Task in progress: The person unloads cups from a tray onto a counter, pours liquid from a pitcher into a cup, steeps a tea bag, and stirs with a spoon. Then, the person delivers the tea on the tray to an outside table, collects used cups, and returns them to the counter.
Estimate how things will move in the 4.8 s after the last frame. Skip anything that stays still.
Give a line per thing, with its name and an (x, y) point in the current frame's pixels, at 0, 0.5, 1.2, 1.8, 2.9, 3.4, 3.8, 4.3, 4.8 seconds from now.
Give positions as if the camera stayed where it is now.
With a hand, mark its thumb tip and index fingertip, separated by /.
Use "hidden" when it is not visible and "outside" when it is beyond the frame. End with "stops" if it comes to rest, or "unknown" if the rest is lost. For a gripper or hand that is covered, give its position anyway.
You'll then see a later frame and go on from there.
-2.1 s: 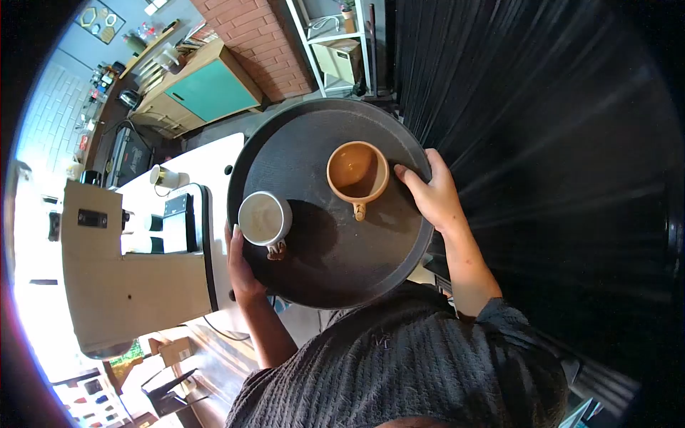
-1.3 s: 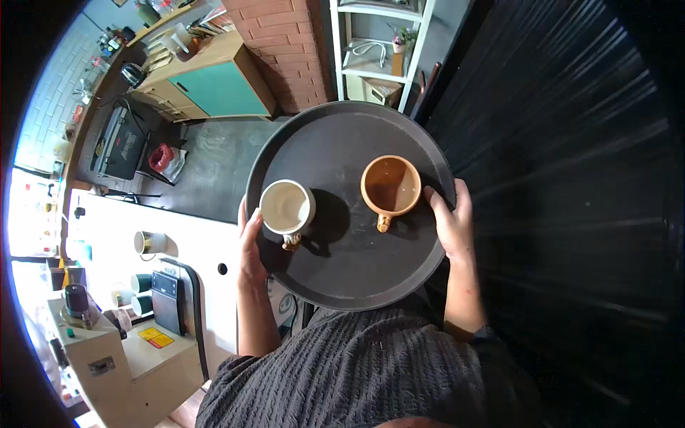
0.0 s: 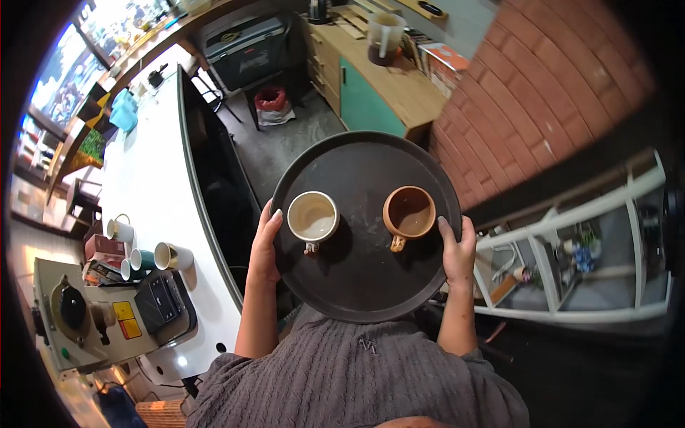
round dark serving tray: (366, 227) (320, 136) (236, 105) (174, 146) (156, 164) stops
squat cream cup with figurine handle: (314, 218) (271, 125) (199, 110) (153, 159) (142, 175) (139, 172) (138, 178) (140, 227) (134, 242)
brown ceramic cup: (409, 214) (345, 106) (241, 74) (167, 122) (142, 148) stops
left hand: (278, 212)/(283, 195) (245, 129)/(249, 125) (180, 131)/(181, 132) (147, 168)/(149, 180) (138, 177)/(146, 194) (142, 163)/(150, 162) (142, 171)/(147, 167) (143, 218)/(150, 213) (136, 235)/(142, 229)
right hand: (443, 218)/(445, 215) (374, 99)/(377, 102) (257, 54)/(260, 57) (169, 104)/(172, 104) (141, 130)/(145, 129) (143, 136)/(150, 136) (142, 136)/(149, 140) (141, 140)/(147, 146) (142, 141)/(148, 146)

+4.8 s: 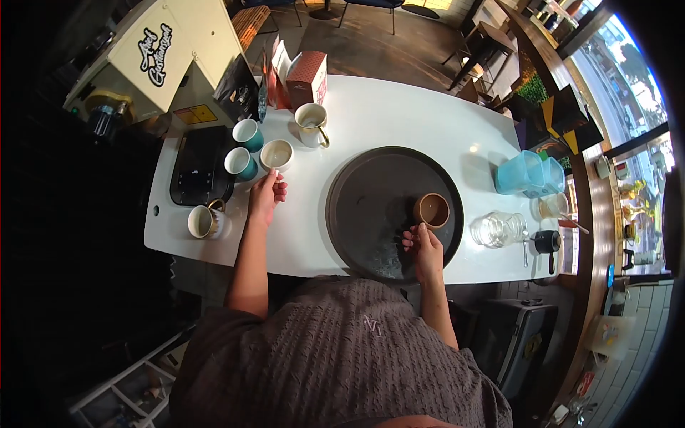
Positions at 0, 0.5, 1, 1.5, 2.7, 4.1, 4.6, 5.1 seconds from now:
round dark serving tray: (394, 214) (394, 214) (394, 214) (394, 214) (394, 214) (360, 242) (279, 407) outside
brown ceramic cup: (431, 211) (422, 210) (311, 202) (255, 203) (240, 196) stops
left hand: (273, 169)/(281, 179) (279, 184)/(277, 185) (240, 252)/(242, 252) (206, 269)/(209, 269) (191, 261)/(197, 264) (304, 300)/(271, 286) outside outside
right hand: (424, 224)/(412, 229) (416, 229)/(406, 239) (316, 225)/(318, 239) (261, 218)/(267, 230) (241, 210)/(251, 218) (437, 223)/(447, 201) (297, 349)/(290, 348) outside/(254, 427)

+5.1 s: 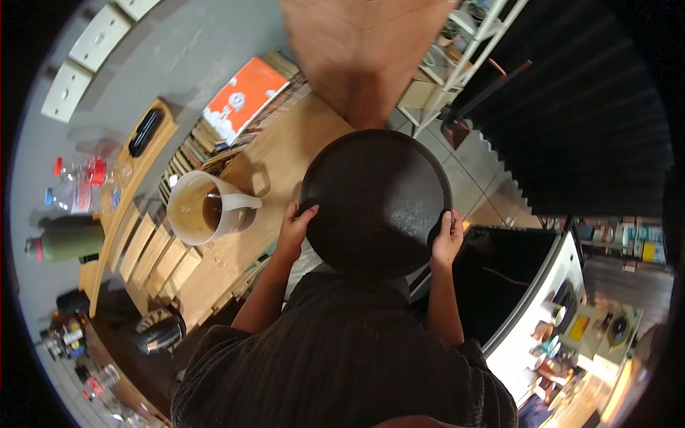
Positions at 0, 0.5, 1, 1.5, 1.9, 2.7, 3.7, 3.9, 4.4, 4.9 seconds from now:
round dark serving tray: (376, 203) (346, 172) (338, 167) (314, 157) (306, 156) (300, 146) (389, 263) (389, 263) hidden hidden
left hand: (316, 206)/(313, 196) (301, 204)/(296, 205) (295, 207)/(297, 204) (269, 195)/(272, 194) (275, 192)/(269, 191) (288, 205)/(273, 193) (441, 291)/(435, 266) (468, 331)/(467, 318) (501, 341)/(499, 333) (511, 336)/(507, 331)
right hand: (449, 212)/(450, 207) (393, 148)/(397, 143) (369, 139)/(370, 136) (346, 130)/(355, 119) (346, 130)/(353, 117) (359, 172)/(372, 160) (478, 381)/(483, 380) (477, 401)/(479, 399) (481, 391)/(482, 391) (480, 387)/(480, 389)

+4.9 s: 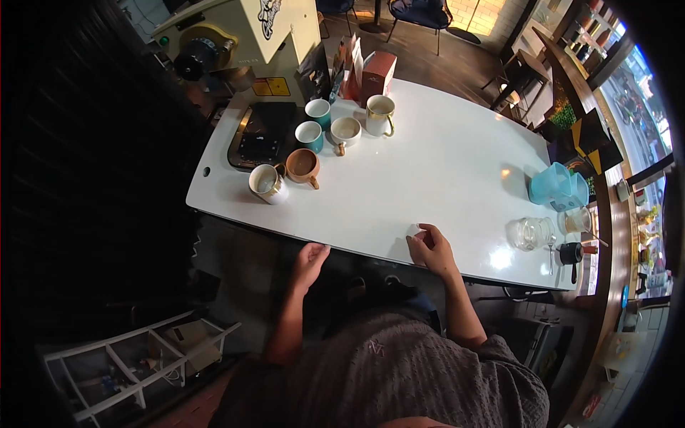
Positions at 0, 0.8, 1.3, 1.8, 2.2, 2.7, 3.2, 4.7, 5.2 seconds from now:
white patterned mug with gold handle: (267, 184) (266, 182) (283, 210) (398, 208) (417, 204) (422, 189) (421, 189) outside outside
left hand: (328, 248)/(326, 249) (288, 184)/(263, 178) (304, 217)/(280, 198) (403, 226)/(394, 191) (421, 223)/(416, 189) (406, 205)/(394, 183) (425, 215)/(429, 217) outside outside
right hand: (417, 240)/(420, 228) (422, 233)/(422, 221) (422, 222)/(417, 212) (431, 221)/(425, 209) (449, 225)/(446, 210) (445, 226)/(440, 211) (461, 225)/(461, 215) outside outside

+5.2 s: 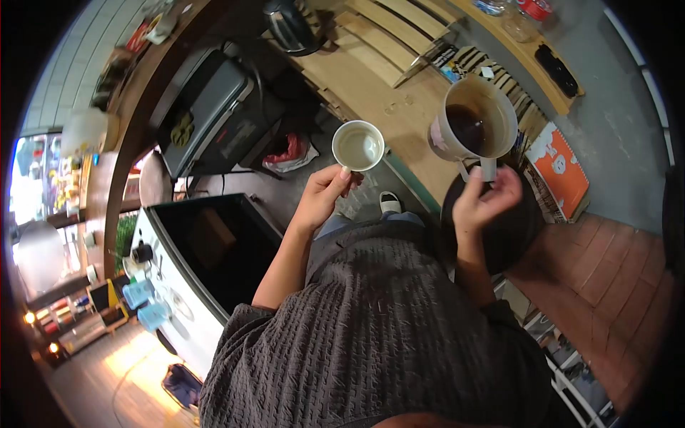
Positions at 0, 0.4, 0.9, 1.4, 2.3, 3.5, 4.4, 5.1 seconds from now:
white patterned mug with gold handle: (358, 147) (332, 103) (287, 93) (323, 94) (313, 106) (305, 99) (306, 105) (306, 110)
translucent plastic pitcher: (474, 122) (477, 126) (472, 112) (458, 127) hidden (418, 112) (418, 115) (420, 121)
left hand: (345, 170)/(360, 180) (318, 123)/(323, 136) (269, 110)/(269, 126) (296, 118)/(302, 136) (288, 132)/(297, 149) (287, 126)/(291, 148) (281, 129)/(291, 152) unknown
right hand: (479, 171)/(506, 170) (489, 160)/(482, 160) (511, 135)/(508, 142) (600, 156)/(561, 119) unknown

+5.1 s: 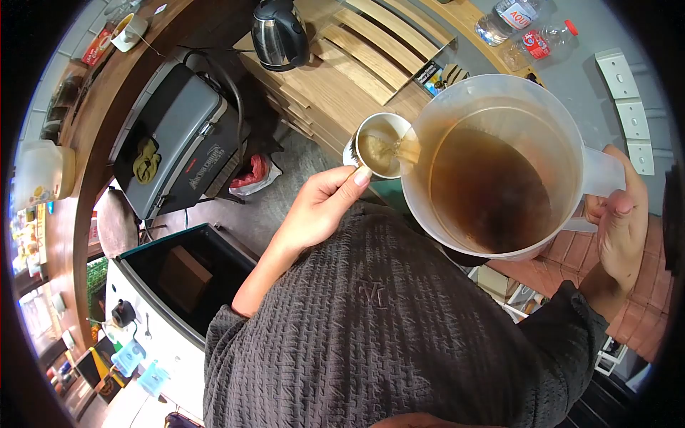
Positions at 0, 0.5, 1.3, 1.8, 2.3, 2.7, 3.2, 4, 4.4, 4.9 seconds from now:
white patterned mug with gold handle: (381, 147) (379, 151) (383, 158) (389, 160) (393, 157) (393, 154) (393, 154) (395, 154) (396, 153) (366, 126)
translucent plastic pitcher: (492, 167) (493, 170) (495, 180) (497, 184) (499, 182) (499, 179) (499, 178) (498, 182) (498, 179) (480, 149)
right hand: (622, 205)/(589, 146) (620, 206)/(588, 149) (614, 214)/(584, 148) (612, 220)/(583, 172) (613, 210)/(583, 182) (611, 210)/(582, 182) (610, 212)/(582, 184) (607, 216)/(580, 179) (609, 212)/(579, 179) (555, 164)/(540, 182)

